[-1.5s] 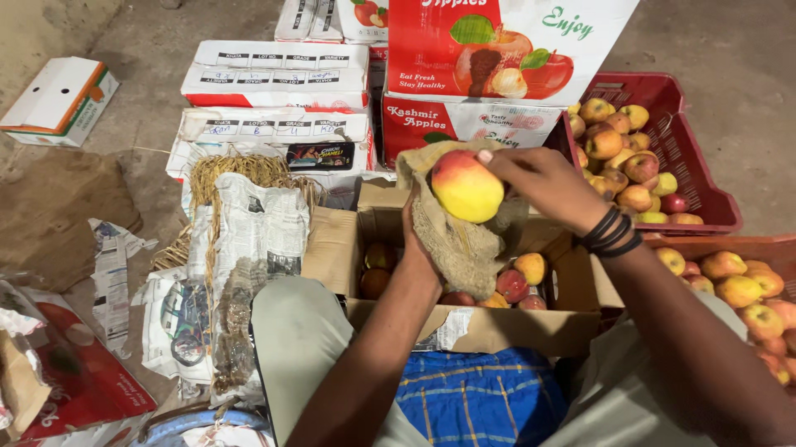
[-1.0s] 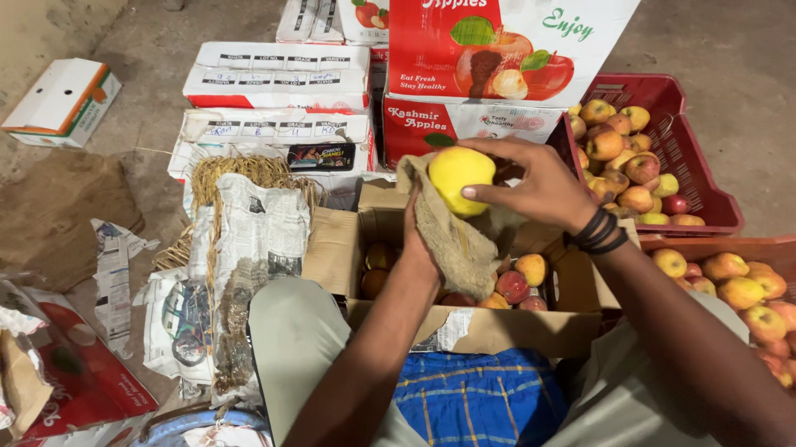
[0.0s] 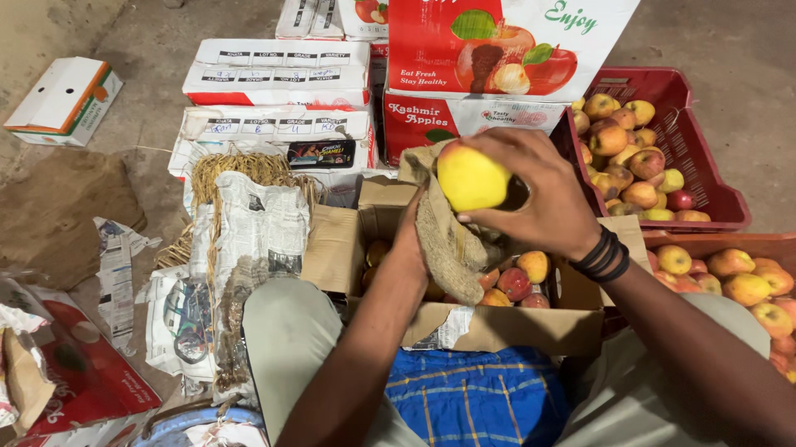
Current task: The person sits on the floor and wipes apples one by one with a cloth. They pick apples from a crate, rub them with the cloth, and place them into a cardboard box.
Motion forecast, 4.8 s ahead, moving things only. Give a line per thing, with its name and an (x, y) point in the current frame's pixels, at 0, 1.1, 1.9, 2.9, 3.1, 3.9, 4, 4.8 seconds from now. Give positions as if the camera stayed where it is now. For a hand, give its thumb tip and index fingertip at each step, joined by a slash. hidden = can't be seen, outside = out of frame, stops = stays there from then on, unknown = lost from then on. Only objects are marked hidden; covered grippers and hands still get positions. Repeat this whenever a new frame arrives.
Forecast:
beige burlap cloth: (448, 236) (448, 230) (448, 239) (457, 236) (452, 239) (464, 227) (467, 230) (449, 234)
large red and yellow apple: (473, 176) (470, 172) (464, 190) (471, 183) (477, 191) (476, 144) (477, 164) (472, 187)
left hand: (436, 161)/(465, 155) (413, 160)/(455, 151) (416, 161)/(460, 154) (421, 157)/(462, 149) (423, 159)/(467, 148) (433, 156)/(472, 158) (429, 157)/(475, 159) (424, 155)/(460, 146)
right hand: (469, 215)/(470, 137) (475, 213)/(483, 117) (475, 237)/(460, 144) (472, 231)/(464, 137) (477, 232)/(466, 146) (471, 200)/(482, 111) (475, 211)/(482, 110) (480, 229)/(480, 127)

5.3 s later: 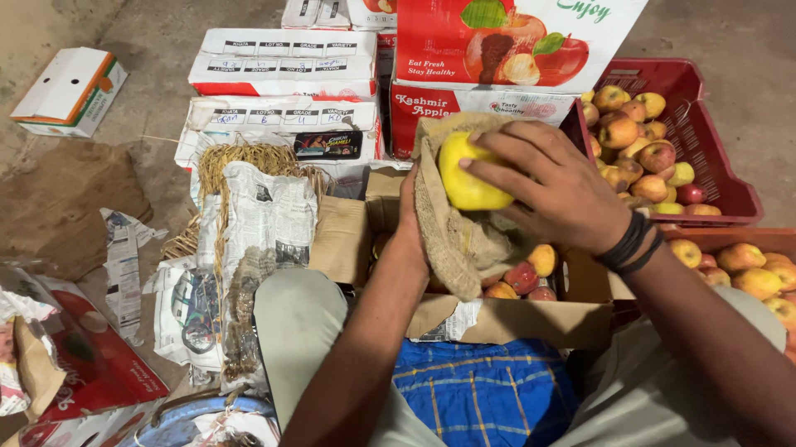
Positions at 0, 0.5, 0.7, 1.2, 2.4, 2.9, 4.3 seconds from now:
beige burlap cloth: (460, 227) (459, 224) (447, 213) (459, 224) (479, 225) (472, 225) (477, 213)
large red and yellow apple: (476, 171) (472, 175) (473, 158) (472, 155) (488, 153) (488, 163) (517, 127)
left hand: (423, 157)/(462, 148) (425, 149)/(464, 137) (418, 145)/(456, 132) (428, 148)/(471, 142) (432, 147)/(483, 140) (423, 151)/(467, 139) (433, 149)/(478, 137)
right hand: (493, 216)/(466, 161) (500, 212)/(460, 165) (497, 210)/(476, 137) (483, 201)/(488, 118) (504, 207)/(485, 134) (492, 203)/(477, 133) (480, 179)/(532, 92)

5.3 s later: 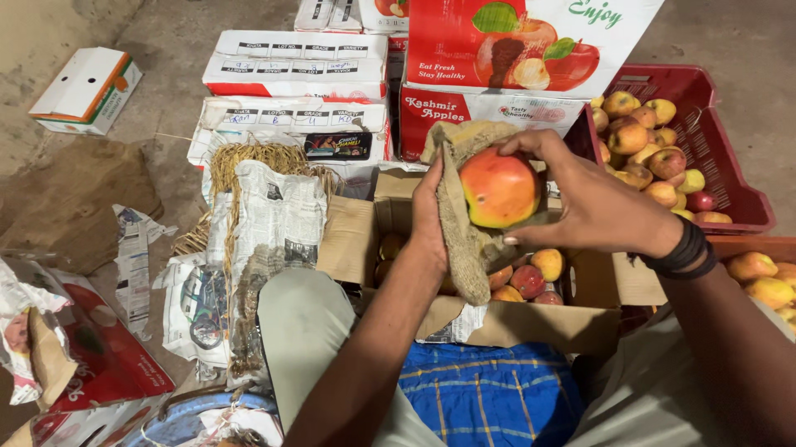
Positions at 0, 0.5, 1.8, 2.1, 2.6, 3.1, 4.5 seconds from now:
beige burlap cloth: (460, 221) (462, 219) (472, 224) (463, 232) (462, 236) (471, 235) (486, 230)
large red and yellow apple: (500, 187) (497, 177) (490, 155) (486, 190) (489, 183) (501, 184) (503, 153)
left hand: (440, 148)/(490, 148) (438, 154)/(482, 147) (418, 144)/(461, 130) (418, 150)/(453, 138) (428, 150)/(469, 139) (437, 150)/(479, 144) (436, 145)/(499, 149)
right hand: (504, 237)/(505, 137) (476, 221)/(504, 132) (485, 212)/(489, 130) (484, 234)/(488, 147) (486, 230)/(484, 138) (496, 229)/(487, 137) (496, 200)/(514, 117)

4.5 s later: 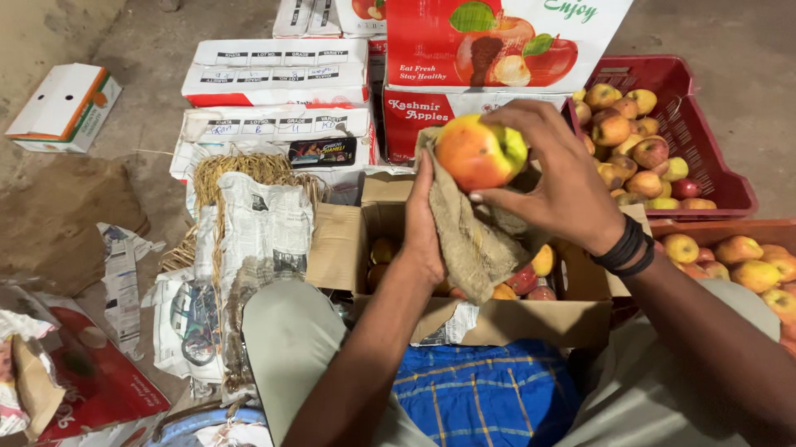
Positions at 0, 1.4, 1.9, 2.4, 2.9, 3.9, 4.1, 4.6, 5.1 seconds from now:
beige burlap cloth: (470, 230) (448, 235) (451, 238) (460, 234) (459, 229) (455, 232) (466, 231) (446, 213) (439, 222)
large red and yellow apple: (480, 153) (475, 196) (468, 187) (474, 169) (479, 173) (492, 205) (488, 168) (493, 159) (473, 185)
left hand: (415, 148)/(479, 148) (394, 158)/(441, 142) (395, 159)/(440, 146) (411, 160)/(458, 147) (409, 158)/(460, 148) (422, 158)/(467, 149) (421, 159)/(474, 151) (407, 161)/(455, 155) (406, 161)/(452, 156)
right hand: (477, 199)/(488, 117) (484, 237)/(469, 146) (472, 239)/(462, 147) (474, 222)/(463, 142) (486, 216)/(471, 143) (500, 244)/(479, 155) (482, 215)/(502, 116) (496, 209)/(503, 117) (482, 230)/(484, 143)

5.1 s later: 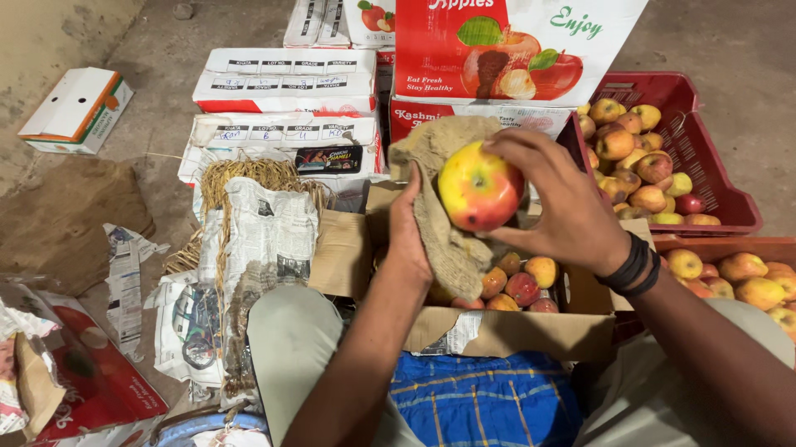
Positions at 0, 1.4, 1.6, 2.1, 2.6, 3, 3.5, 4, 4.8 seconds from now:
beige burlap cloth: (444, 223) (448, 218) (475, 237) (446, 214) (450, 232) (475, 237) (479, 234) (469, 232) (437, 202)
large red and yellow apple: (480, 186) (495, 185) (497, 167) (495, 179) (485, 200) (498, 183) (499, 161) (492, 168) (488, 215)
left hand: (413, 162)/(459, 158) (422, 164)/(464, 159) (439, 178)/(481, 177) (419, 171)/(461, 163) (427, 175)/(473, 172) (435, 174)/(480, 170) (435, 173)/(481, 169) (433, 176)/(477, 169) (420, 178)/(455, 171)
right hand: (488, 232)/(492, 145) (502, 231)/(505, 138) (497, 216)/(509, 126) (498, 227)/(503, 128) (489, 238)/(485, 148) (484, 232)/(490, 135) (486, 223)/(485, 126) (503, 213)/(477, 144) (488, 262)/(472, 166)

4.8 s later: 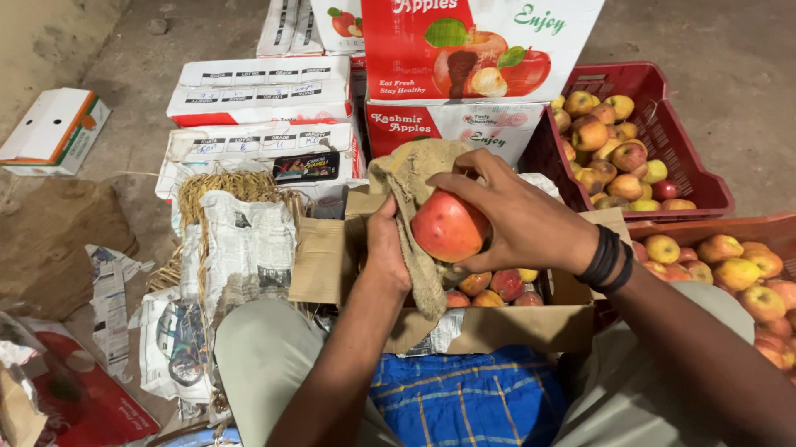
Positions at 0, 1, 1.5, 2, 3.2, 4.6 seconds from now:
beige burlap cloth: (414, 209) (396, 186) (367, 178) (375, 174) (365, 177) (420, 220)
large red and yellow apple: (450, 223) (541, 149) (624, 217) (707, 284) stops
yellow apple with orange blush: (425, 289) (425, 289) (425, 289) (425, 289) (447, 214) (437, 196)
left hand: (396, 186)/(431, 177) (342, 174)/(377, 153) (310, 169)/(344, 144) (322, 162)/(358, 137) (315, 164)/(351, 139) (389, 186)/(426, 171)
right hand: (462, 267)/(441, 173) (533, 188)/(533, 123) (711, 242)/(737, 233) (461, 279)/(435, 257) (464, 234)/(459, 193) (474, 211)/(466, 160)

